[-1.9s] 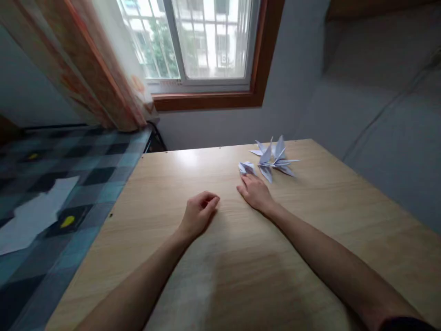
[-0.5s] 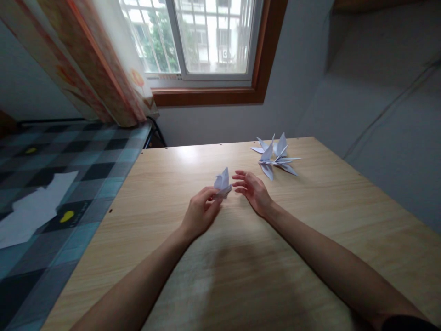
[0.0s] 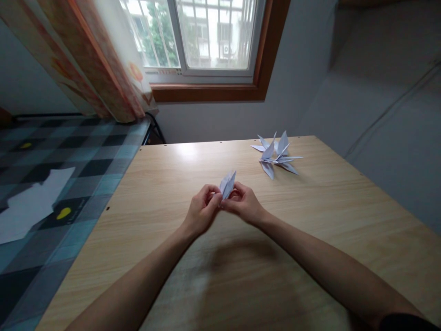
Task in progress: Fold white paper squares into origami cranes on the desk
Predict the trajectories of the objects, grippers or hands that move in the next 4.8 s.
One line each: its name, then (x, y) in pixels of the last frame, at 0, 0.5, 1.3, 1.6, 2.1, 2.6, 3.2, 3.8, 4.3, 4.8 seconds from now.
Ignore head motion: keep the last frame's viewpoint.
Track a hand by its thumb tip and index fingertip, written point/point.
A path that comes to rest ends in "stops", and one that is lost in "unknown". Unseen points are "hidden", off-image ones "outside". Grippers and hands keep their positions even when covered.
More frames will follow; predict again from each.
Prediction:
white origami crane paper: (227, 186) (223, 189) (225, 197) (224, 196) (213, 184) (215, 189) (225, 202) (225, 202) (216, 193) (211, 186)
left hand: (222, 195)/(219, 196) (222, 196)/(214, 194) (223, 199)/(218, 196) (224, 198)/(216, 190) (218, 193)/(216, 202) (211, 185)/(208, 196) (221, 192)/(220, 193) (224, 198)/(218, 194) (215, 190)/(205, 190) (208, 186)/(197, 191)
right hand: (221, 202)/(224, 194) (224, 196)/(230, 189) (225, 196)/(230, 191) (228, 194)/(227, 195) (224, 199)/(226, 190) (227, 193)/(225, 192) (222, 202)/(223, 199) (222, 202)/(232, 200) (220, 207)/(226, 193) (216, 213)/(223, 203)

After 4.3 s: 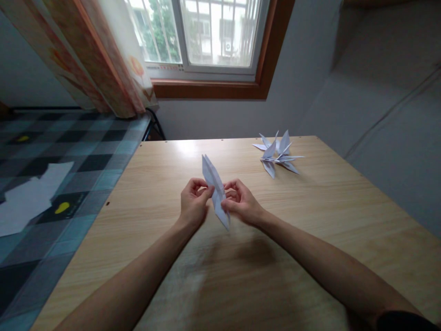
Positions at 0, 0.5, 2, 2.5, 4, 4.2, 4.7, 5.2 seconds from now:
white origami crane paper: (216, 191) (211, 185) (229, 197) (229, 196) (226, 194) (227, 193) (213, 184) (221, 181)
left hand: (216, 188)/(205, 188) (208, 184)/(197, 188) (221, 194)/(225, 188) (228, 199)/(216, 194) (225, 196)/(217, 178) (228, 200)/(227, 190) (206, 181)/(208, 193) (218, 195)/(220, 179)
right hand: (220, 205)/(226, 191) (216, 211)/(223, 202) (232, 191)/(237, 182) (231, 191)/(236, 177) (232, 192)/(231, 184) (233, 187)/(235, 179) (226, 195)/(227, 197) (232, 187)/(235, 193)

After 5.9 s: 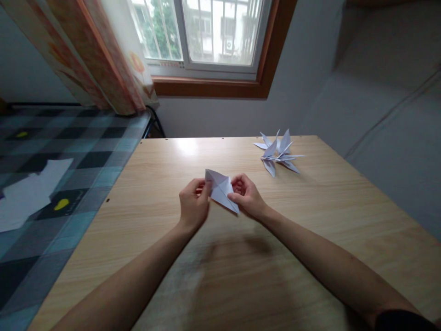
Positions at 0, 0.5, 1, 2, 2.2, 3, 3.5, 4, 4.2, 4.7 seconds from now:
white origami crane paper: (221, 189) (223, 188) (222, 189) (216, 191) (217, 186) (224, 190) (224, 197) (227, 197) (224, 198) (181, 183)
left hand: (211, 183)/(213, 185) (214, 186)/(216, 189) (212, 185)/(211, 186) (208, 189)/(202, 186) (203, 191)/(198, 184) (197, 186)/(195, 166) (229, 215)/(223, 186) (226, 217)/(220, 187) (219, 217)/(215, 188) (169, 183)/(171, 168)
right hand: (227, 195)/(232, 186) (229, 194)/(228, 180) (236, 187)/(233, 189) (230, 192)/(234, 197) (238, 183)/(242, 189) (250, 184)/(252, 188) (224, 198)/(221, 179) (247, 188)/(245, 173) (255, 185)/(251, 175) (257, 178)/(260, 168)

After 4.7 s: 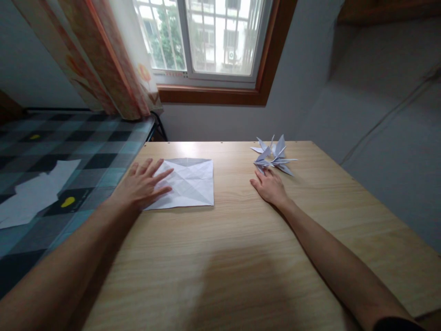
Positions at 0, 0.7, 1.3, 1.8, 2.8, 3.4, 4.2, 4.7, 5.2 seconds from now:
white origami crane paper: (181, 182) (168, 173) stops
white origami crane paper: (263, 163) (240, 178) (228, 180) (241, 181) (234, 179) (234, 194) (237, 189) (229, 189) (231, 195)
left hand: (170, 182)/(172, 169) (186, 184)/(184, 172) (227, 189)/(224, 191) (234, 197)/(228, 192) (231, 192)/(222, 189) (232, 193)/(227, 194) (233, 192)/(230, 201) (229, 187)/(221, 184) (232, 192)/(229, 191)
right hand: (252, 180)/(256, 170) (245, 188)/(241, 193) (241, 185)/(250, 174) (238, 186)/(239, 188) (237, 188)/(245, 183) (235, 192)/(242, 188) (239, 189)/(242, 185) (233, 196)/(234, 194) (232, 197)/(234, 194)

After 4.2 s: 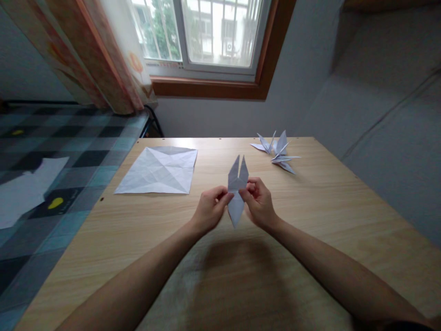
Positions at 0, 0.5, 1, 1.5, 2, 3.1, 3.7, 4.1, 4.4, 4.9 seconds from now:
white origami crane paper: (237, 190) (228, 191) (231, 197) (232, 200) (229, 194) (228, 183) (230, 187) (231, 193) (233, 199) (236, 196)
left hand: (232, 194)/(229, 203) (229, 188)/(220, 184) (232, 193)/(228, 191) (232, 194)/(226, 193) (227, 189)/(219, 190) (225, 190)/(226, 186) (228, 194)/(217, 195) (233, 197)/(226, 181) (234, 203)/(232, 192) (231, 199)/(218, 199)
right hand: (239, 190)/(242, 186) (232, 198)/(233, 195) (232, 199)/(233, 195) (233, 196)/(235, 193) (232, 202)/(237, 187) (235, 192)/(237, 189) (240, 186)/(243, 195) (233, 198)/(235, 182) (232, 197)/(231, 194) (236, 191)/(236, 191)

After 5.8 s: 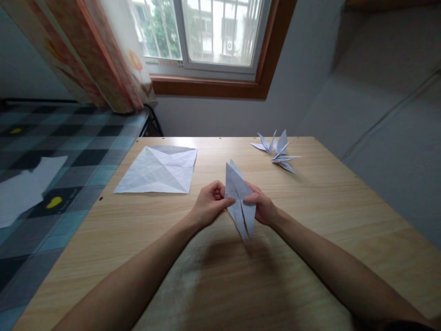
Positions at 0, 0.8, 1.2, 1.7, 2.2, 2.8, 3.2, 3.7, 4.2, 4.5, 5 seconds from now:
white origami crane paper: (240, 200) (238, 198) (236, 193) (231, 190) (232, 189) (234, 190) (231, 192) (228, 189) (237, 197) (239, 198) (224, 192)
left hand: (238, 201)/(222, 198) (237, 200)/(221, 198) (233, 194)/(218, 193) (225, 188)/(215, 182) (225, 191)/(223, 180) (232, 195)/(228, 187) (229, 190)/(225, 188) (225, 189)/(214, 169) (243, 215)/(239, 182) (235, 198)/(238, 185) unknown
right hand: (244, 200)/(235, 190) (240, 199)/(236, 188) (238, 190)/(247, 183) (239, 191)/(242, 185) (244, 190)/(239, 187) (241, 187)/(246, 179) (239, 190)/(240, 180) (236, 194)/(239, 201) (241, 192)/(251, 200) (244, 194)/(248, 203) (232, 208)/(248, 209)

